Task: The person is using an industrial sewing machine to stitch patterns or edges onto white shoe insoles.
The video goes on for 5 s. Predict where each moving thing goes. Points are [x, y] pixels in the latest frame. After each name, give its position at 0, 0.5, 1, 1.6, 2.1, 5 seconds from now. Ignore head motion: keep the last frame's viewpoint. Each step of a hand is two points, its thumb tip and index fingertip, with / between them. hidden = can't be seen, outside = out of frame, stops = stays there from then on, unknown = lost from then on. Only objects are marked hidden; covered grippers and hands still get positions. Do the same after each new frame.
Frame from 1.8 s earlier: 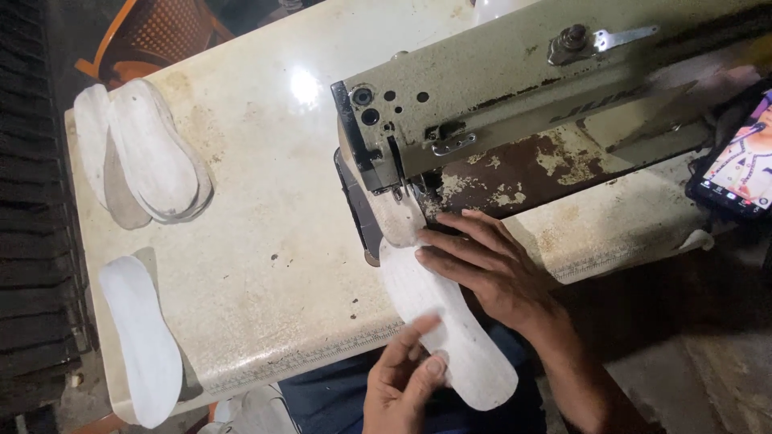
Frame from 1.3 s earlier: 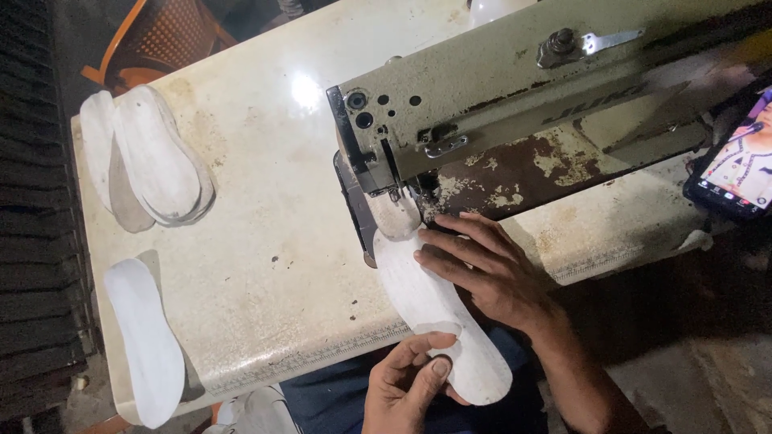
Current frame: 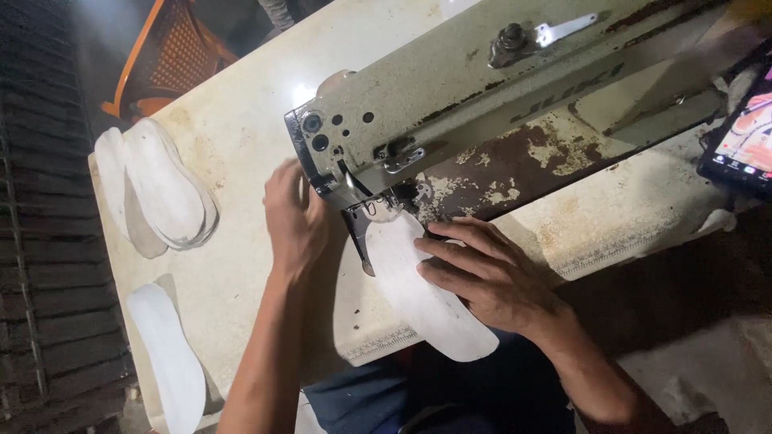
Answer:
beige stained insole: [334, 84] [334, 89] [334, 87] [310, 101] [291, 164] [154, 196]
white insole: [417, 289] [420, 285] [415, 277] [409, 275] [408, 271] [364, 196]
left hand: [320, 175]/[314, 158] [328, 131]/[316, 125] [319, 128]/[316, 126] [306, 124]/[299, 110] [275, 163]/[246, 149] unknown
right hand: [427, 280]/[418, 273] [430, 270]/[413, 266] [426, 274]/[410, 262] [426, 276]/[405, 262] [427, 283]/[407, 262] [410, 277]/[393, 258]

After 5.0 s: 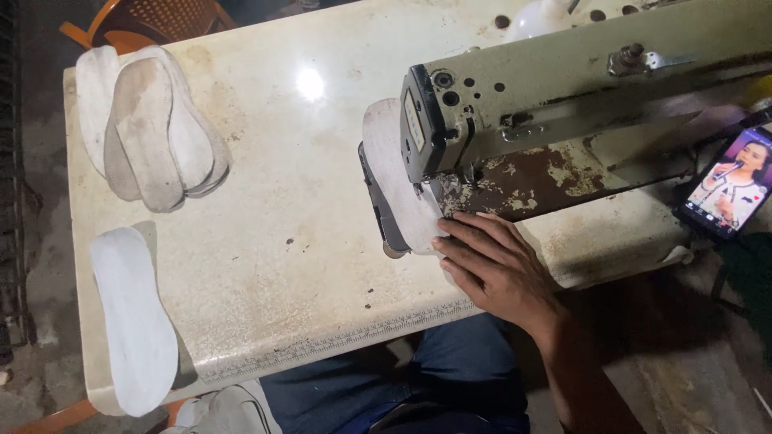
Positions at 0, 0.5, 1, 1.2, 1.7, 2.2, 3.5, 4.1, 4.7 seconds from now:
white insole: [398, 181] [396, 166] [402, 180] [415, 195] [415, 195] [415, 195] [415, 195] [370, 58] [292, 124]
white insole: hidden hidden [389, 333] [428, 331] [448, 315] [452, 306] [442, 263] [438, 258] [431, 252]
right hand: [441, 262]/[427, 242] [442, 265]/[432, 244] [451, 264]/[446, 239] [459, 259]/[449, 239] [481, 252]/[452, 236] [468, 253]/[454, 230] [464, 260]/[452, 246] [459, 277]/[440, 252] [456, 276]/[436, 259]

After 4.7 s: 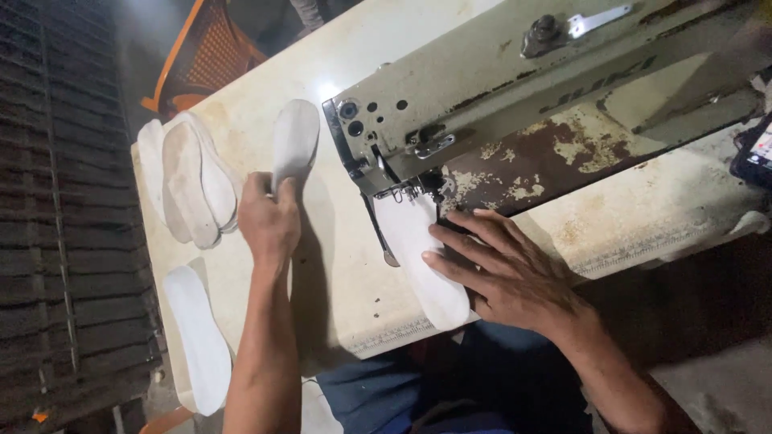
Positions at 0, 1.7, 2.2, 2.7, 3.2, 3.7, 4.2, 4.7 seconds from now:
white insole: [293, 151] [196, 168] stops
white insole: [422, 257] [379, 214] [374, 209] [379, 203] [398, 212] [396, 200] stops
white insole: hidden hidden hidden hidden [441, 355] [454, 338] [457, 310] [450, 294]
right hand: [453, 278]/[427, 264] [448, 261]/[429, 252] [448, 261]/[429, 251] [450, 263]/[432, 246] [453, 258]/[437, 240] [459, 267]/[433, 254] [478, 244]/[440, 237] [468, 250]/[438, 237]

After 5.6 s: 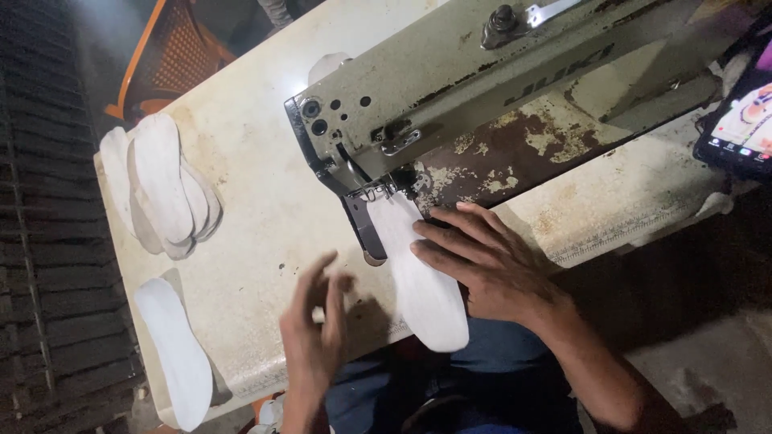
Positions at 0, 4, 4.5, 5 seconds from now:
white insole: [419, 271] hidden [364, 191] [364, 195]
off-white insole: hidden hidden outside [354, 336]
left hand: [342, 282]/[339, 254] outside outside [333, 371]/[321, 345]

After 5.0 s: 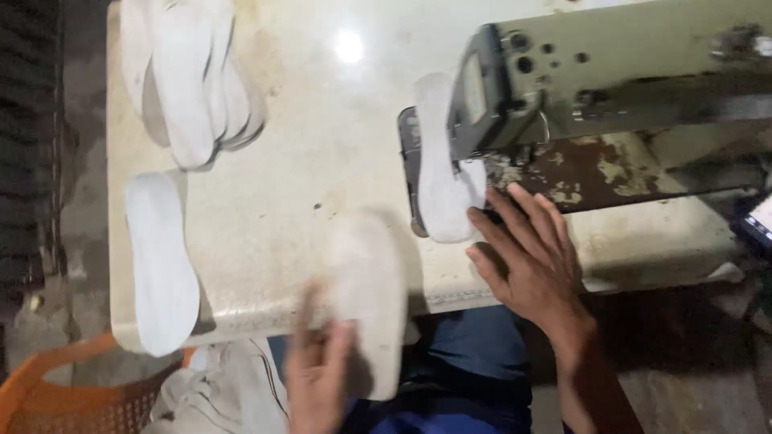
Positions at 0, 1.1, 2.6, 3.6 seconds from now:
white insole: [444, 163] [467, 179] [448, 149] [448, 20]
off-white insole: [368, 301] [445, 317] [474, 270] [472, 236]
left hand: [341, 330]/[330, 301] [436, 317]/[443, 294] [462, 268]/[466, 243] [383, 118]/[398, 68]
right hand: [471, 248]/[472, 211] [495, 237]/[491, 203] [520, 239]/[494, 215] [499, 251]/[490, 209]

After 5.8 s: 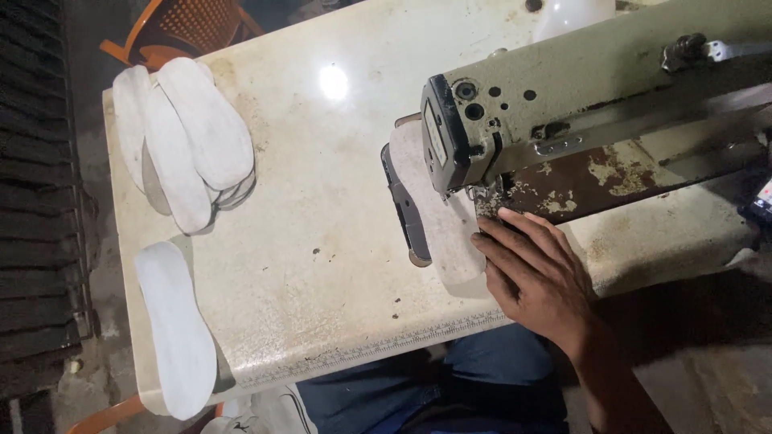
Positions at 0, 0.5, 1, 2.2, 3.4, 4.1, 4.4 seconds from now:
off-white insole: [437, 207] [438, 202] [444, 202] [467, 196] stops
white insole: hidden hidden hidden [482, 339] [480, 324] [484, 311] [481, 304]
right hand: [486, 259]/[469, 241] [485, 258]/[471, 238] [480, 267]/[474, 233] [484, 267]/[471, 257] [502, 260]/[470, 237] [504, 248]/[471, 220] [507, 246]/[472, 217]

